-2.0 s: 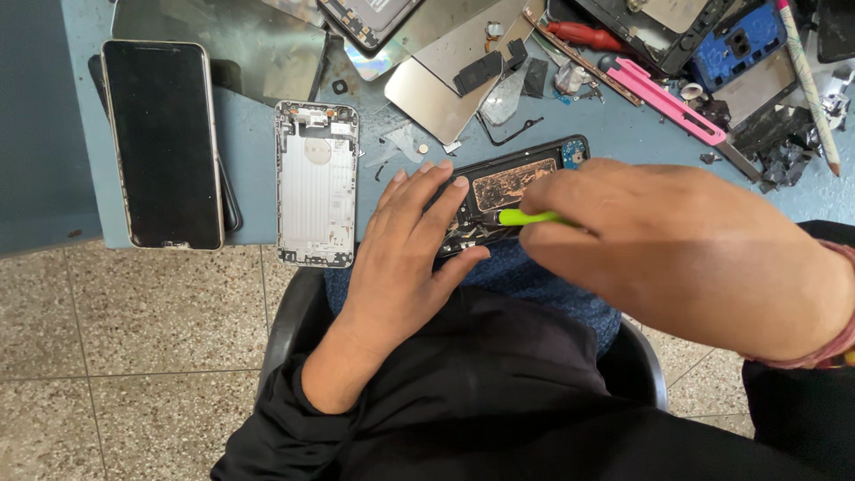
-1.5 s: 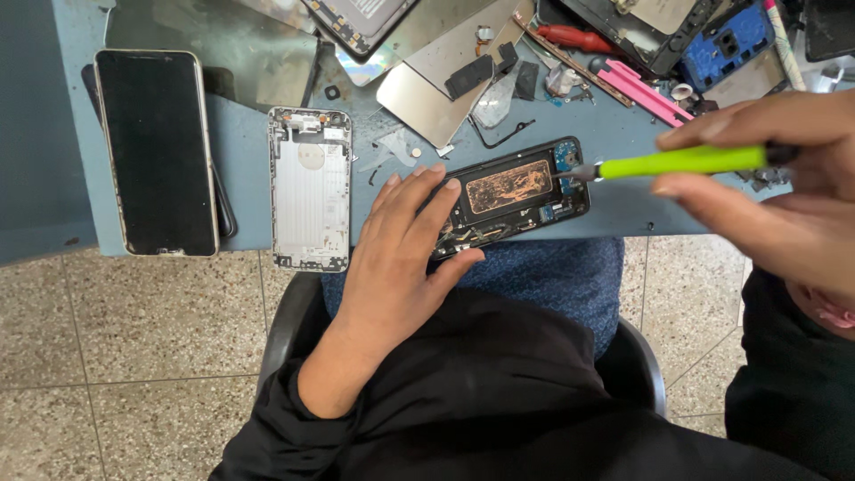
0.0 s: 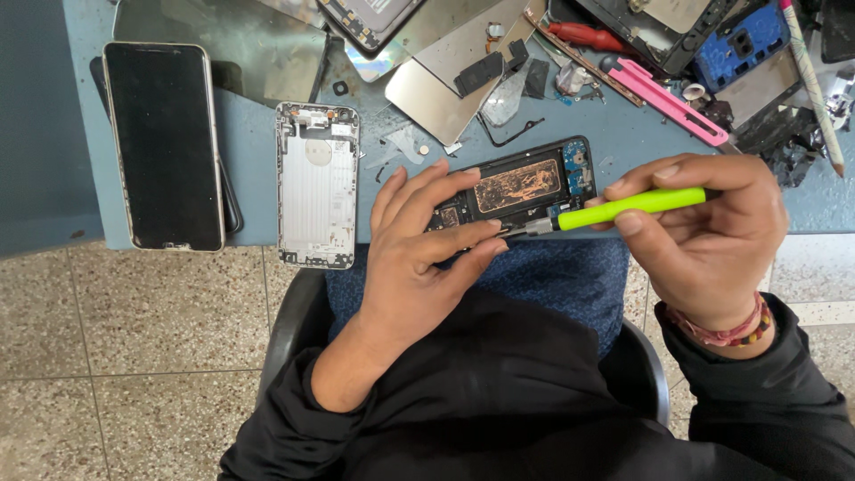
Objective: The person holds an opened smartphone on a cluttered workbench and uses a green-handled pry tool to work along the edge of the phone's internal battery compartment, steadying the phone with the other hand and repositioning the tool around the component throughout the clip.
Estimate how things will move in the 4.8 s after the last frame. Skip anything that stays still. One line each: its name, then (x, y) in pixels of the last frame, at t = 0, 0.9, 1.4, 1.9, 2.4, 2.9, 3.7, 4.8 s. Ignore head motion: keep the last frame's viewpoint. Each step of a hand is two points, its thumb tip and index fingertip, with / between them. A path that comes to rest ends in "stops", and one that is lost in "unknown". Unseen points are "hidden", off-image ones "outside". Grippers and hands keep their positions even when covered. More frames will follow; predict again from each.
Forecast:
green-handled screwdriver: (608, 211) (602, 214) (713, 174) (691, 168) (688, 167) (672, 163) stops
left hand: (499, 252)/(494, 228) (496, 253)/(496, 229) (495, 251)/(484, 188) stops
right hand: (631, 209)/(674, 175) (620, 211)/(664, 178) (711, 178)/(775, 147) (690, 175)/(743, 141) (684, 175)/(739, 144) (673, 175)/(701, 131) (649, 183)/(688, 138) (655, 190)/(685, 150)

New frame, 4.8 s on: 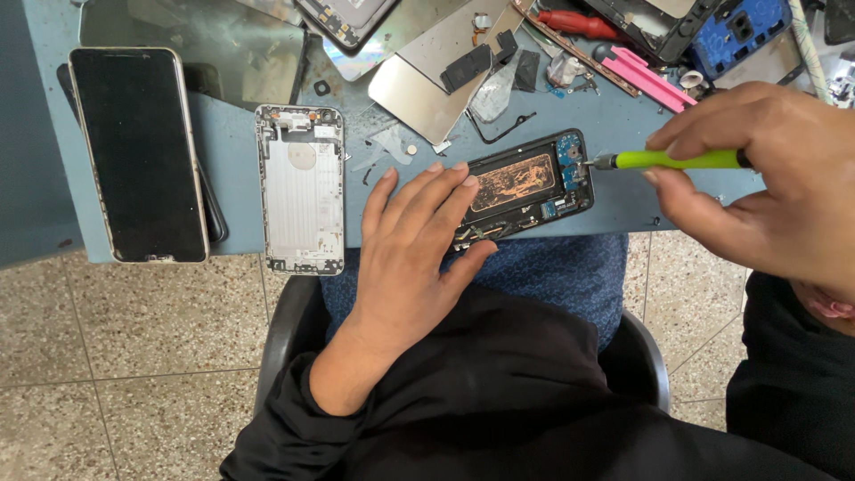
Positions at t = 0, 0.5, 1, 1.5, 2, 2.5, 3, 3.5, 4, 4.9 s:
green-handled screwdriver: (665, 159) (664, 176) (664, 182) (668, 162) (663, 171) (586, 219) (561, 223) (549, 210) (572, 208) (521, 209)
left hand: (487, 249)/(472, 181) (490, 248)/(472, 180) (490, 248)/(473, 180) (492, 248)/(477, 182) (490, 248)/(476, 185) (486, 246)/(474, 201) (469, 228)/(462, 211) (464, 215)/(459, 197) (462, 212)/(456, 176) (453, 215)/(451, 169)
right hand: (653, 181)/(682, 139) (658, 201)/(685, 160) (656, 206)/(688, 169) (664, 192)/(692, 163) (659, 199)/(693, 171) (591, 245)/(627, 237) (569, 248)/(604, 240) (549, 231)/(581, 211) (562, 223)/(597, 201) (525, 229)/(543, 208)

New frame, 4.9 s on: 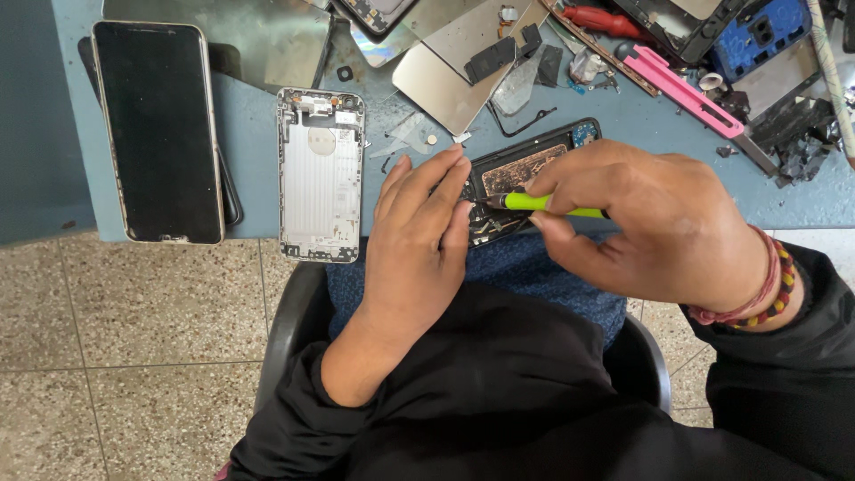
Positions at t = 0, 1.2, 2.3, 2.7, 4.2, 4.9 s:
green-handled screwdriver: (537, 203) hidden hidden hidden (499, 203) hidden
right hand: (539, 223)/(560, 202) (538, 234)/(530, 204) (546, 228)/(531, 194) (526, 227)/(506, 184) (535, 226)/(512, 183) (531, 238)/(509, 196)

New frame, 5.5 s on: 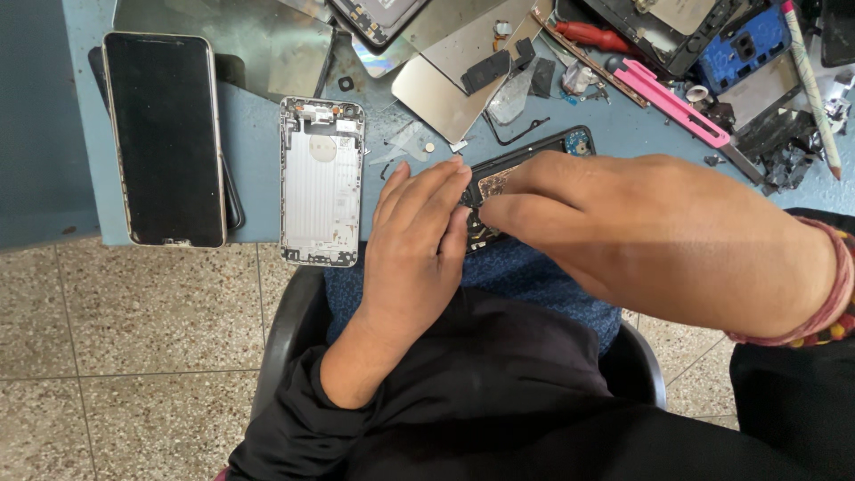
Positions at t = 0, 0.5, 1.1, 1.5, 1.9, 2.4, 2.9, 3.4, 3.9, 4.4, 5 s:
green-handled screwdriver: hidden (500, 210) (509, 206) (502, 207) (497, 210) (487, 208) (490, 209) (541, 190) (538, 198) (535, 198) (528, 197)
left hand: (463, 212)/(465, 169) (463, 211)/(465, 171) (461, 219)/(468, 198) (463, 220)/(468, 199) (465, 222)/(468, 201) (466, 221)/(464, 179) (470, 220)/(464, 170) (472, 218)/(462, 174) (474, 216)/(466, 196) stops
right hand: (543, 227)/(505, 188) (535, 242)/(513, 192) (528, 242)/(526, 190) (523, 243)/(511, 190) (525, 243)/(507, 190) (535, 241)/(506, 206) (528, 245)/(505, 215) (552, 221)/(552, 178) (556, 232)/(540, 186) (552, 232)/(550, 187) (544, 229)/(539, 185)

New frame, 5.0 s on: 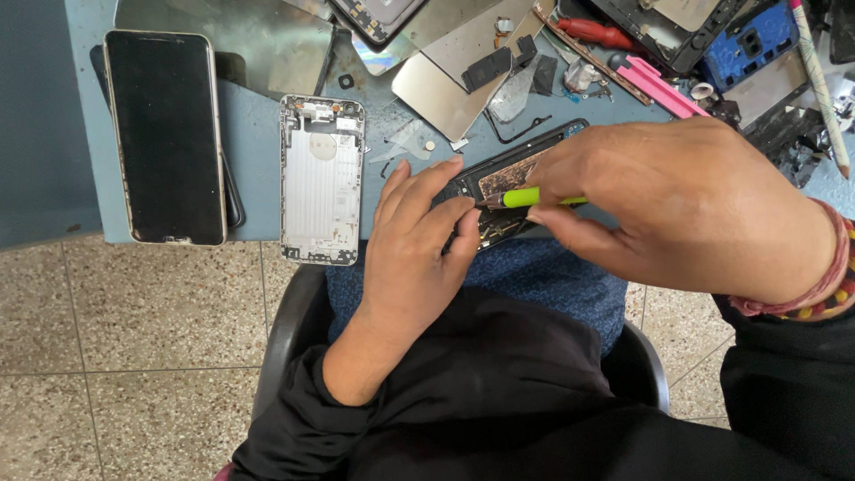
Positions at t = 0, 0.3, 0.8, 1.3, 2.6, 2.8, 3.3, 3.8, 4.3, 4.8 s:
green-handled screwdriver: (529, 196) (527, 196) (522, 199) (520, 197) (529, 205) (529, 206) (529, 206) (533, 205) (592, 178) (685, 120)
left hand: (471, 219)/(466, 200) (467, 219)/(466, 200) (466, 219)/(466, 200) (474, 218)/(469, 196) (476, 220)/(471, 198) (473, 221)/(471, 202) (474, 221)/(469, 204) (478, 222)/(471, 200) (484, 227)/(471, 193) (507, 256)/(486, 197)
right hand: (546, 229)/(540, 184) (545, 226)/(543, 181) (539, 231)/(533, 186) (539, 228)/(532, 187) (549, 240)/(533, 194) (548, 243)/(534, 195) (549, 243)/(534, 194) (551, 238)/(540, 193) (598, 207)/(607, 184) (678, 149)/(715, 94)

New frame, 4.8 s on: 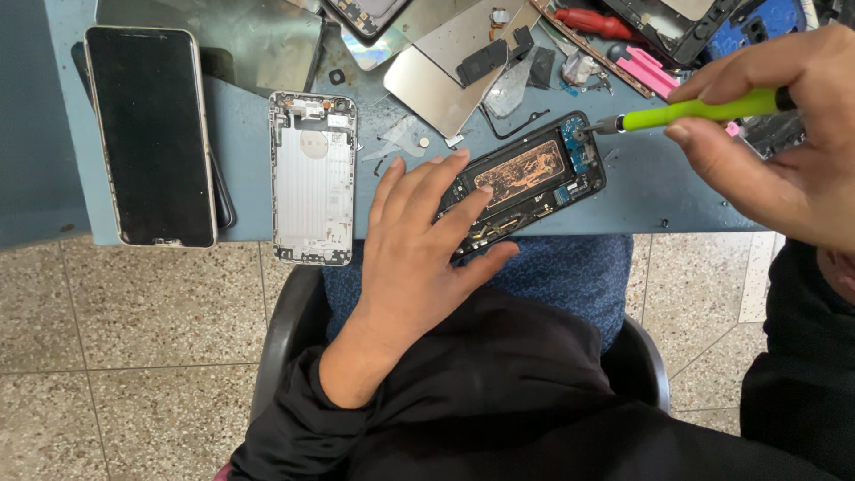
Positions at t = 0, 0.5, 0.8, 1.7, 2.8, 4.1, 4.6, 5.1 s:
green-handled screwdriver: (688, 112) (689, 112) (688, 111) (680, 111) (679, 110) (684, 127) stops
right hand: (680, 142)/(720, 85) (683, 140)/(717, 94) (680, 137)/(715, 90) (675, 138)/(708, 92) (678, 136)/(707, 94) (681, 155)/(712, 113) (681, 156)/(712, 115) (672, 153)/(698, 115)

